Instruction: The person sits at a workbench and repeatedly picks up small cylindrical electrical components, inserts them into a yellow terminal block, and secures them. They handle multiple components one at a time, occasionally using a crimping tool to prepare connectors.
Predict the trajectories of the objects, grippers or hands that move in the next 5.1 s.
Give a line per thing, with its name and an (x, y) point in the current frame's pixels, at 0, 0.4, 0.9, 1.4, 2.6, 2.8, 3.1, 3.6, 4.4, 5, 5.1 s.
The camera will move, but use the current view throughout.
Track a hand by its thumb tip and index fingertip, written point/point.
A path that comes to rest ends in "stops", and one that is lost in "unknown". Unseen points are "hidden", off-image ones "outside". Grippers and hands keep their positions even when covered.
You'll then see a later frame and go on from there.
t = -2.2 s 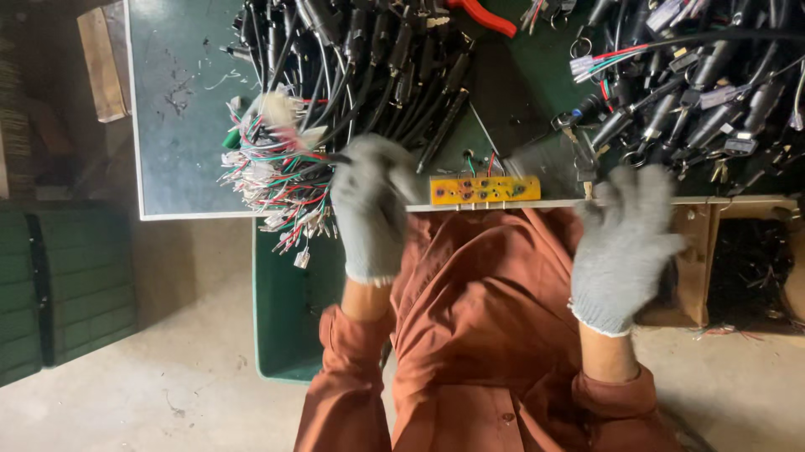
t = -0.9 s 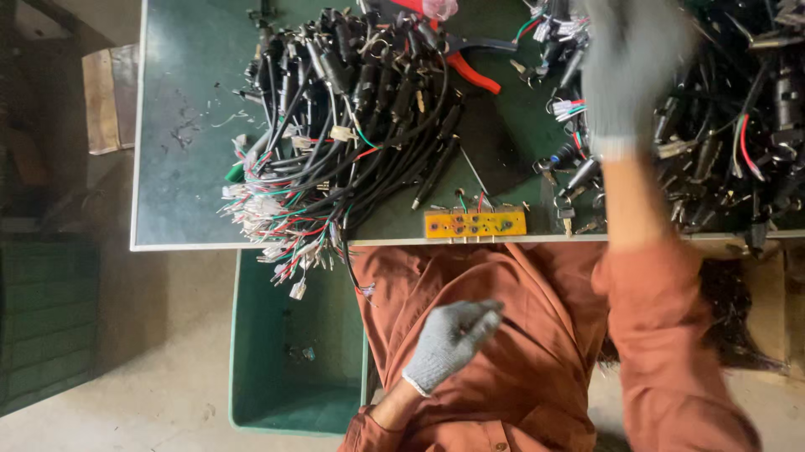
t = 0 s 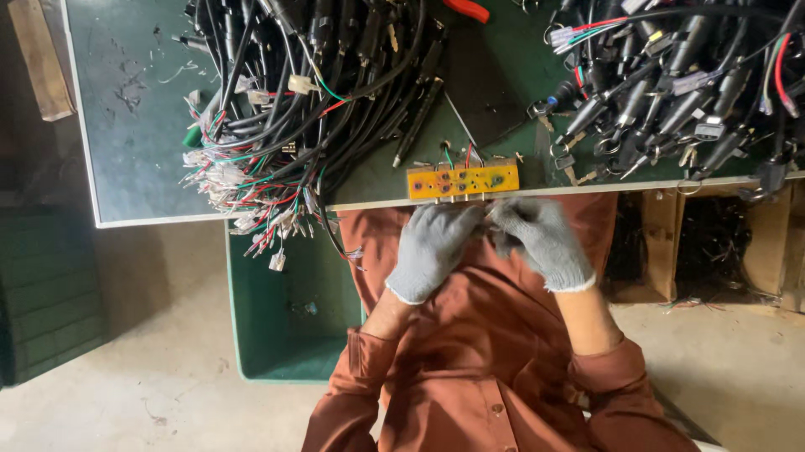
black key switch with cable: (488, 221) (476, 235) (479, 235) (477, 220) (473, 229) (480, 234) (455, 227) (454, 222) (445, 227) (468, 283) (471, 287)
left hand: (477, 234)/(478, 211) (468, 242)/(473, 236) (466, 234)/(470, 229) (468, 214)/(466, 220) (466, 214)/(459, 211) (468, 241)/(479, 225) (444, 218)/(448, 219) (446, 216)/(444, 220) (453, 219)/(448, 224) (468, 289)/(471, 279) (456, 283)/(457, 278)
right hand: (494, 216)/(489, 221) (486, 237)/(487, 230) (500, 232)/(500, 221) (487, 213)/(487, 220) (491, 214)/(483, 227) (508, 213)/(480, 214) (461, 225)/(462, 224) (460, 215)/(459, 220) (555, 238)/(560, 228) (492, 292)/(497, 287) (489, 301)/(496, 293)

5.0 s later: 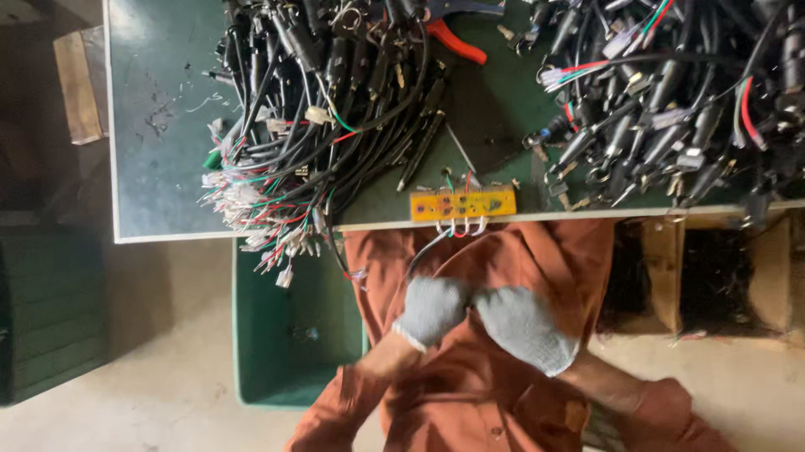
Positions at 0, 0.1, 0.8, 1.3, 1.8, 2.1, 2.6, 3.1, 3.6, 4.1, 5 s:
black key switch with cable: (467, 299) (470, 302) (476, 299) (487, 295) (357, 79) stops
black key switch with cable: hidden hidden hidden hidden hidden (601, 34) (488, 267) (482, 254) (475, 248) (473, 247) (466, 246)
left hand: (468, 307)/(470, 298) (456, 301)/(457, 296) (477, 294)/(476, 283) (486, 317)/(488, 273) (369, 163)/(345, 124) (476, 279)/(493, 248) (471, 279)/(474, 269) (469, 246)/(471, 248) (459, 240)/(461, 234) (467, 232)/(463, 232) (456, 236)/(450, 236)
right hand: (490, 309)/(495, 305) (487, 317)/(494, 310) (503, 303)/(496, 287) (503, 269)/(510, 267) (578, 118)/(612, 90) (557, 61)/(597, 48) (477, 277)/(476, 251) (493, 245)/(484, 247) (484, 236)/(485, 236) (482, 229)/(482, 234) (467, 243)/(469, 239)

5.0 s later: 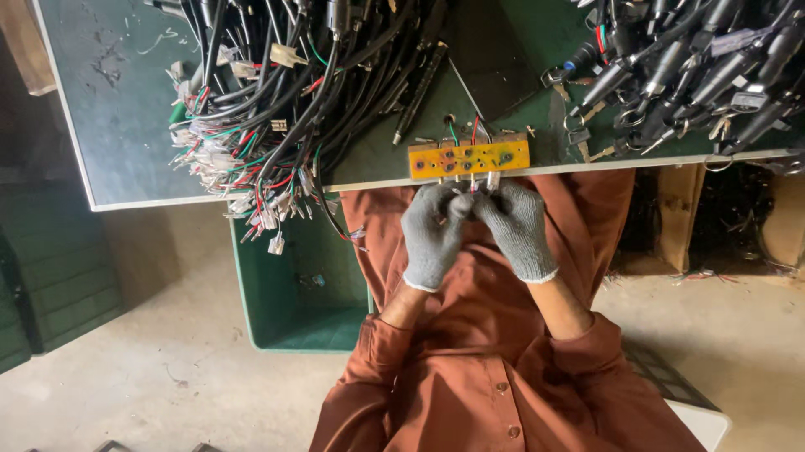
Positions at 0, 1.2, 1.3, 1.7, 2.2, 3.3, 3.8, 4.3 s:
black key switch with cable: (475, 201) (462, 200) (461, 199) (460, 200) (462, 202) (492, 280) (473, 252) (487, 260)
left hand: (465, 192)/(458, 191) (449, 189)/(451, 188) (448, 187)/(452, 191) (450, 189)/(451, 192) (449, 186)/(449, 189) (488, 274)/(481, 261) (473, 246)/(484, 237) (484, 254)/(482, 237)
right hand: (476, 197)/(479, 192) (466, 203)/(466, 197) (465, 196)/(467, 198) (467, 193)/(464, 196) (468, 201)/(467, 194) (502, 287)/(501, 285) (523, 231)/(520, 223) (494, 259)/(502, 253)

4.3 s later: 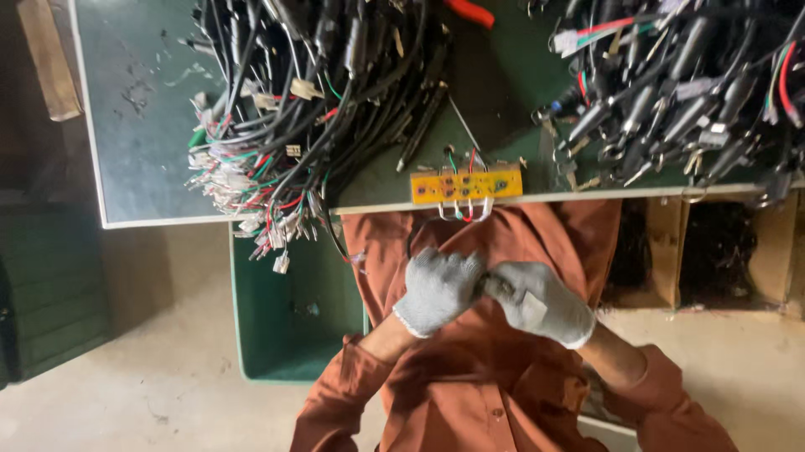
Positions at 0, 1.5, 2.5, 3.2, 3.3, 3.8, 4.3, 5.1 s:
black key switch with cable: (482, 284) (413, 96) stops
black key switch with cable: hidden hidden hidden (574, 134) (455, 219) (453, 267) (479, 245) (479, 231)
left hand: (479, 279)/(477, 262) (326, 93)/(289, 58) (325, 90)/(290, 56) (323, 90)/(290, 57) (321, 90)/(288, 57) (456, 261)/(457, 238) (478, 247)/(474, 232) (475, 222)/(468, 231)
right hand: (488, 283)/(496, 278) (582, 292)/(584, 288) (610, 245)/(612, 234) (539, 166)/(541, 160) (474, 242)/(467, 233) (476, 264)/(476, 259) (492, 242)/(490, 235) (492, 222)/(492, 224)

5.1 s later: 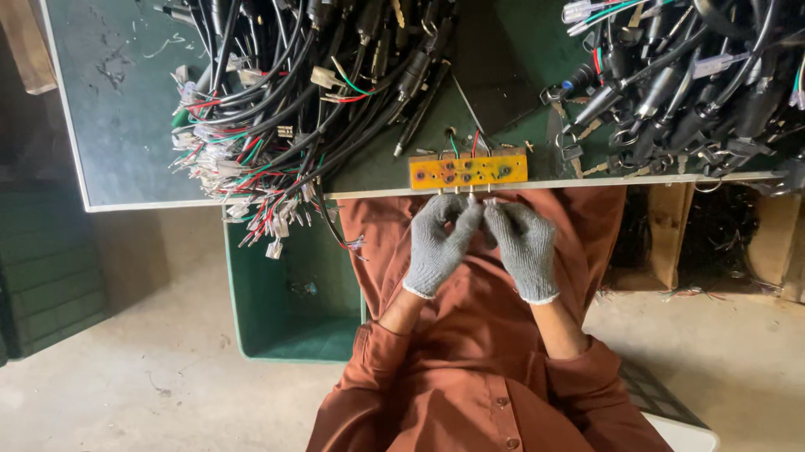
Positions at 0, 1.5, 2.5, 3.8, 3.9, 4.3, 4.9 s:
black key switch with cable: (481, 216) (469, 214) (453, 211) (472, 262) (482, 269) (450, 244) (478, 258)
left hand: (477, 207)/(469, 216) (460, 200)/(451, 203) (441, 198)/(439, 201) (465, 254)/(466, 241) (467, 253)/(479, 231) (461, 245)/(459, 241) (476, 264)/(473, 251)
right hand: (493, 206)/(493, 208) (477, 199)/(481, 203) (459, 211)/(463, 209) (491, 277)/(499, 271) (495, 280)/(497, 272) (529, 237)/(527, 224) (504, 263)/(499, 252)

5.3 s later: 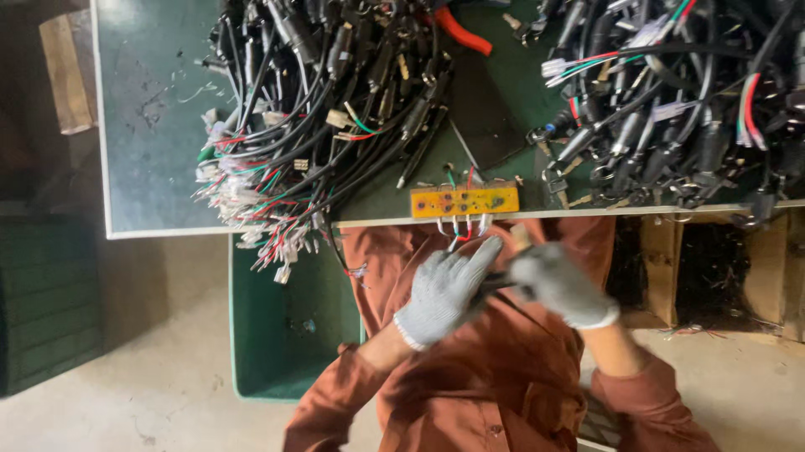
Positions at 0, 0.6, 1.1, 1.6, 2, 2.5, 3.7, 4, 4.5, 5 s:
black key switch with cable: (493, 282) (316, 116) (316, 102) stops
black key switch with cable: hidden hidden (728, 210) (728, 210) (707, 194) (430, 270) (479, 246) (482, 244) (491, 239) (466, 243)
bunch of black key switches: (648, 126) (648, 126) (590, 106) (584, 120) (575, 124) stops
left hand: (488, 300)/(497, 258) (353, 178)/(331, 152) (392, 198)/(388, 176) (399, 206)/(391, 180) (406, 238)/(400, 214) (449, 273)/(444, 244) (473, 233)/(466, 242) (474, 229)/(466, 236) (480, 251)/(482, 232) (459, 235)/(457, 237)
right hand: (517, 271)/(521, 286) (741, 156)/(752, 151) (555, 115)/(590, 111) (558, 157)/(588, 121) (695, 190)/(698, 206) (434, 310)/(430, 292) (489, 237)/(487, 232) (489, 228)/(486, 230) (513, 226)/(488, 227) (470, 239)/(475, 240)

